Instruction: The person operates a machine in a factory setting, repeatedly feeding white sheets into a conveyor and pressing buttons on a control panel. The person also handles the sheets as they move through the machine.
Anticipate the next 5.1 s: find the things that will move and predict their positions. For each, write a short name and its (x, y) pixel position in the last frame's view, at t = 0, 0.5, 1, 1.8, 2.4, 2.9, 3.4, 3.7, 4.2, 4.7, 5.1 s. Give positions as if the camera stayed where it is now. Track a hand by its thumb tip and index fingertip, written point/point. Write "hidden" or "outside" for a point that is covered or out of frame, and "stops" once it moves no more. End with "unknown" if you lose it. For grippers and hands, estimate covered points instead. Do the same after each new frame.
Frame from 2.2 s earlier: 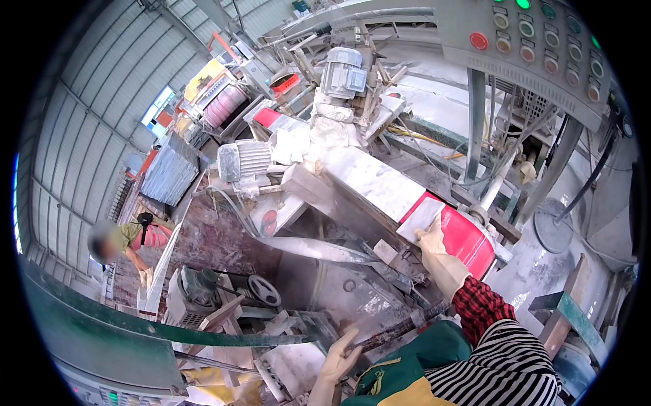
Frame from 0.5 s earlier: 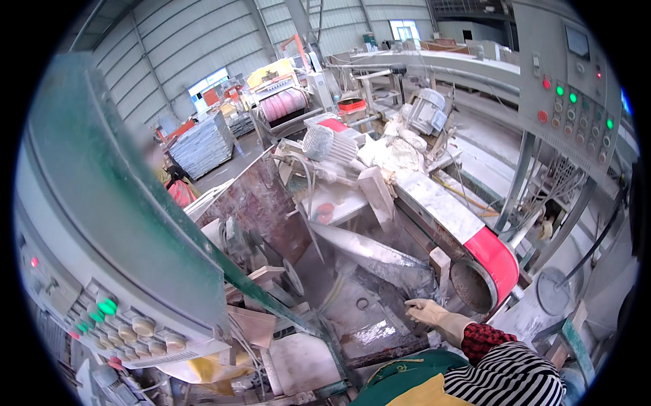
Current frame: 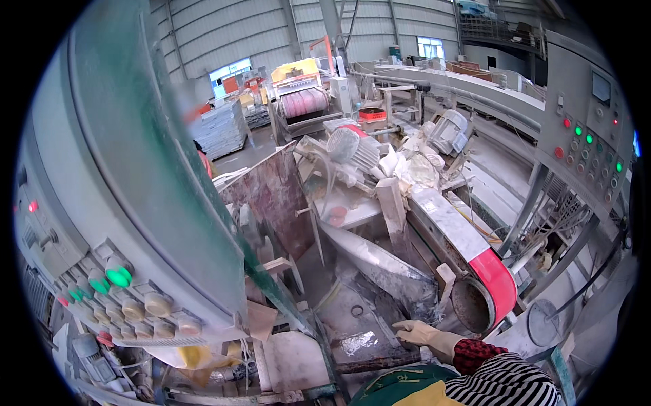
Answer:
white marble tile: hidden hidden hidden hidden outside (291, 392) (465, 274) (478, 253) (476, 248) (474, 242) (474, 242)
left hand: outside outside outside outside outside outside/(282, 399) (435, 331)/(439, 303) (375, 347)/(363, 331) (306, 382)/(290, 372) outside outside
right hand: (398, 334)/(395, 325) (395, 339)/(392, 328) (412, 343)/(409, 335) (425, 341)/(421, 334) (399, 348)/(397, 342) (387, 345)/(381, 342) (453, 285)/(470, 273) (466, 261)/(482, 255) (472, 262)/(484, 253) (441, 287)/(438, 281) (425, 327)/(422, 323)

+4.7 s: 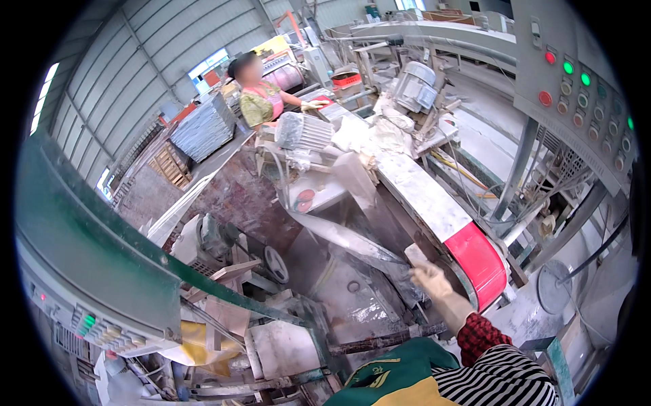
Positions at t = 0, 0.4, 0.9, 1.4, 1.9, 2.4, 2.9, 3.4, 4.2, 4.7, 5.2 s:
white marble tile: hidden hidden outside outside outside outside outside (331, 315) (454, 229) (457, 227) (447, 219)
left hand: (239, 401)/(224, 401) outside outside outside outside outside outside (346, 335)/(328, 316) (336, 347)/(333, 339) (299, 355)/(296, 348) (222, 402)/(209, 404)
right hand: (415, 270)/(414, 262) (408, 309)/(407, 303) (391, 303)/(394, 304) (357, 321)/(359, 319) (390, 319)/(389, 315) (406, 320)/(402, 317) (389, 334)/(388, 333) (344, 321)/(341, 312) (451, 239)/(468, 230) (464, 234)/(468, 231) (406, 293)/(408, 285)

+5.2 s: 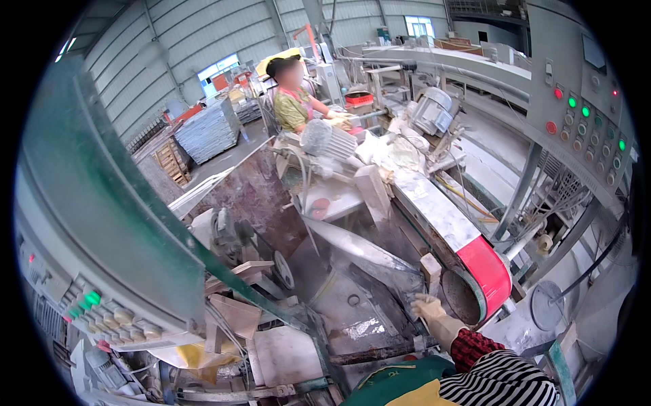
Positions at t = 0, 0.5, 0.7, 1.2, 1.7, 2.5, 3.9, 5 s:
white marble tile: hidden outside outside outside outside outside (431, 265) (460, 236)
left hand: outside outside outside outside outside outside (420, 313)/(416, 290) (357, 350)/(349, 341)
right hand: (414, 302)/(415, 296) (391, 314)/(389, 307) (381, 329)/(376, 323) (398, 328)/(394, 324) (408, 331)/(403, 326) (415, 346)/(414, 340) (417, 286)/(427, 267) (448, 243)/(460, 236)

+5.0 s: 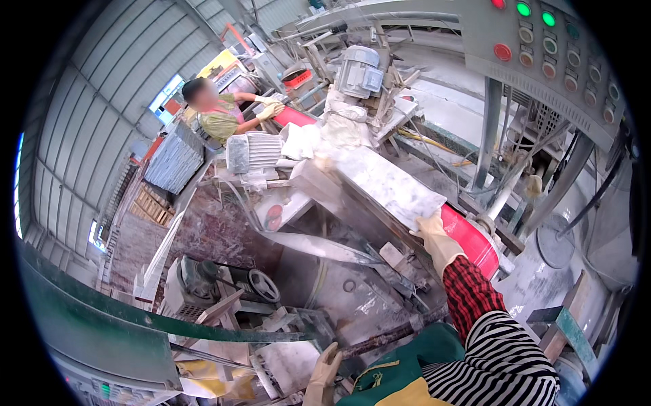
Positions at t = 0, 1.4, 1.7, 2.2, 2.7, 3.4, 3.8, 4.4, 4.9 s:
white marble tile: (425, 211) (409, 205) stops
white marble tile: hidden hidden outside outside hidden hidden hidden (432, 261) (435, 224)
left hand: (342, 354)/(336, 345) outside outside outside outside (266, 400)/(249, 399) (294, 373)/(274, 366) (415, 301)/(419, 273) (338, 343)/(332, 330)
right hand: (417, 219)/(431, 205) (367, 324)/(363, 313) (365, 339)/(362, 331) (410, 313)/(410, 306) (400, 331)/(399, 322) (410, 341)/(407, 335) (357, 330)/(353, 323) (417, 278)/(444, 257) (430, 237)/(442, 219)

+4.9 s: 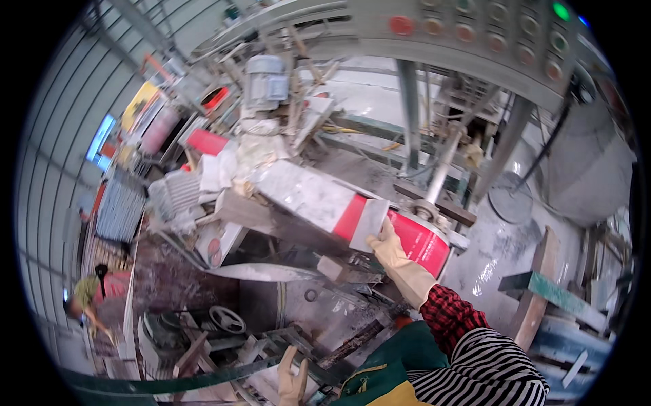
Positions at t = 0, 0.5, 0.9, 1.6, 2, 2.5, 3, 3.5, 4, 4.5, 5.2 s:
white marble tile: (369, 225) (361, 212) (366, 210) (335, 215) stops
white marble tile: hidden hidden hidden outside outside outside outside outside (326, 285) (364, 213) (346, 219)
left hand: (306, 361)/(296, 350) outside outside outside outside outside outside outside (310, 344)/(299, 328) (298, 360)/(295, 352) (301, 351)/(297, 343)
right hand: (368, 239)/(377, 215) (360, 222)/(378, 204) (372, 212)/(374, 202) (350, 311)/(342, 300) (359, 306)/(352, 298) (356, 334)/(352, 323) (362, 331)/(358, 321) (320, 351)/(316, 341) (343, 291)/(340, 265) (362, 223)/(382, 205) (374, 198)/(377, 184)

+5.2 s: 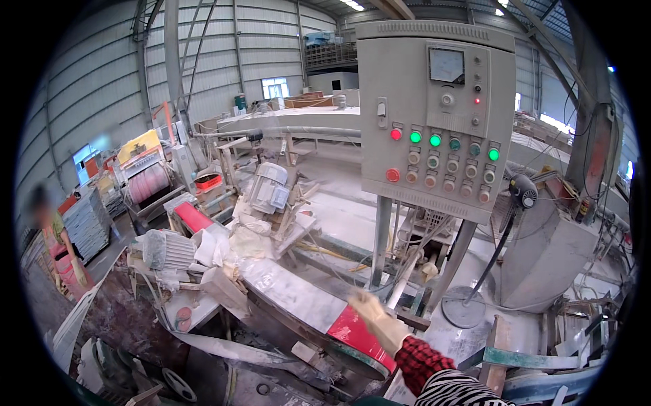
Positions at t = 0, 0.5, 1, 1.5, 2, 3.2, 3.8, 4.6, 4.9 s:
right hand: (348, 300)/(350, 291) (464, 107)/(470, 99) (452, 102)/(463, 99) (452, 103)/(463, 98) (452, 102)/(462, 98) outside/(330, 402) (356, 400)/(351, 400) (357, 402)/(355, 401) outside

